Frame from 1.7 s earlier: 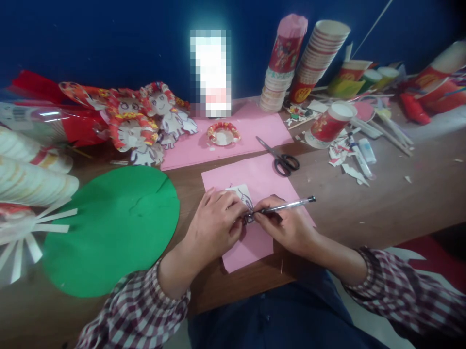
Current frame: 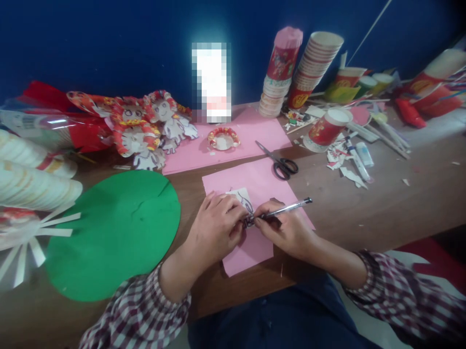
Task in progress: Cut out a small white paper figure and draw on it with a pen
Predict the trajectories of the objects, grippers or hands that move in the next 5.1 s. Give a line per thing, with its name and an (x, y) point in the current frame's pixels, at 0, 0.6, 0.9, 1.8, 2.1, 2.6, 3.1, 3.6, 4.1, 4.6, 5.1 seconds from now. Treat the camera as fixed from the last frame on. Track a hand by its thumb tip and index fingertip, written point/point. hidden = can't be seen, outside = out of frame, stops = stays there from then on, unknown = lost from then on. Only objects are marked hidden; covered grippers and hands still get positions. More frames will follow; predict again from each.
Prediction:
black and clear pen: (281, 209) (281, 209) (282, 209) (281, 210) (283, 208) (281, 210) (280, 210) (285, 203) (286, 203) (287, 206) (291, 216)

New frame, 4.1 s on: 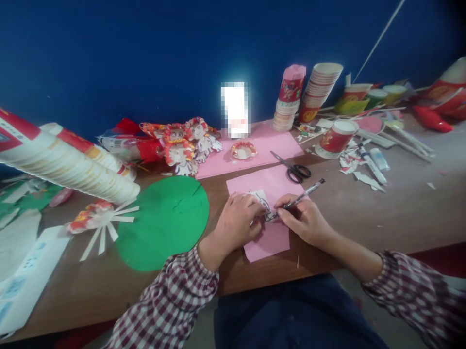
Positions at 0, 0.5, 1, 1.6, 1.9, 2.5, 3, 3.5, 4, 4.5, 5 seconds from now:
black and clear pen: (298, 199) (299, 201) (303, 211) (323, 225) (313, 232) (305, 230) (302, 231) (303, 231) (306, 227) (303, 229) (302, 230)
right hand: (279, 211)/(277, 212) (279, 213)/(276, 211) (279, 218)/(278, 218) (285, 224)/(280, 221) (283, 227)/(280, 225) (279, 225)/(273, 222) stops

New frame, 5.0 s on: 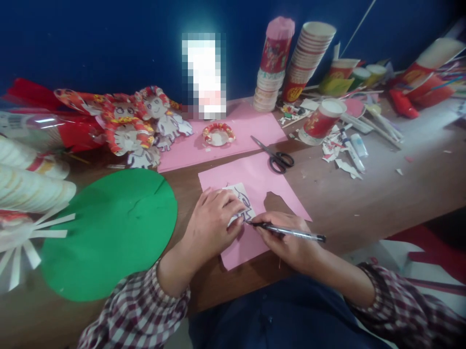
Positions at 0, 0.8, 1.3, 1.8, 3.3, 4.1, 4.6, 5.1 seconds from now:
black and clear pen: (285, 231) (287, 230) (299, 234) (292, 230) (296, 225) (289, 230) stops
right hand: (261, 227)/(253, 225) (263, 225)/(256, 223) (270, 226)/(265, 222) (266, 225)/(260, 225) stops

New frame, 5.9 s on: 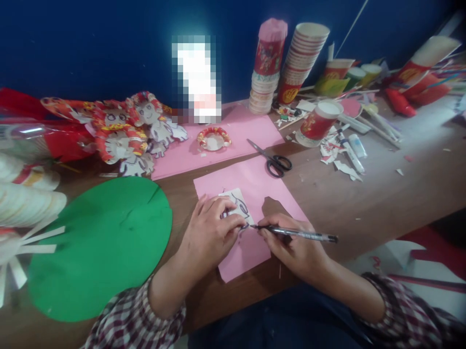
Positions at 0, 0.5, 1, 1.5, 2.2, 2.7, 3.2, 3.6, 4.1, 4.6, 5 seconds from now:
black and clear pen: (293, 233) (291, 234) (292, 233) (303, 224) (259, 203) (248, 204) stops
left hand: (237, 224)/(244, 224) (237, 225)/(244, 224) (237, 225)/(244, 225) (236, 225)/(244, 224) (233, 226)/(245, 224) (233, 225)/(243, 221) (198, 263)/(208, 257) (258, 330)/(271, 330) (290, 299)/(288, 286) (215, 232)/(224, 224) (234, 223)/(238, 224)
right hand: (265, 229)/(260, 230) (264, 230)/(259, 230) (264, 229)/(259, 229) (271, 225)/(267, 223) (247, 203)/(243, 201) (239, 210)/(234, 204) (241, 209)/(234, 203) (243, 209)/(234, 203) (241, 211)/(234, 203) stops

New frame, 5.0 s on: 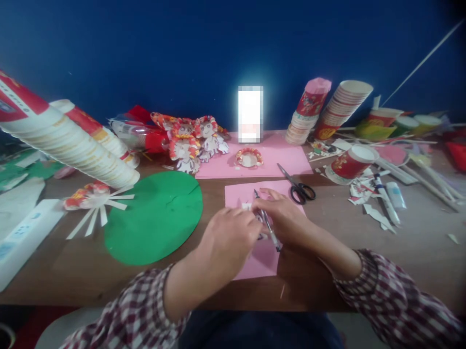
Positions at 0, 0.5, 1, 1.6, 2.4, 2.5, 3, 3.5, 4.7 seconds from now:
black and clear pen: (267, 221) (267, 221) (267, 221) (269, 221) (267, 219) (267, 219) (290, 180) (275, 182) (266, 193)
left hand: (252, 229)/(255, 232) (252, 238)/(259, 234) (254, 243)/(258, 232) (260, 240)/(256, 232) (260, 238)/(258, 226) stops
right hand: (257, 222)/(255, 214) (254, 222)/(253, 213) (259, 219)/(253, 213) (261, 212)/(254, 213) (262, 210)/(256, 211) (261, 211)/(255, 212) (266, 187)/(258, 187) (257, 192)/(258, 193) (250, 205)/(251, 206)

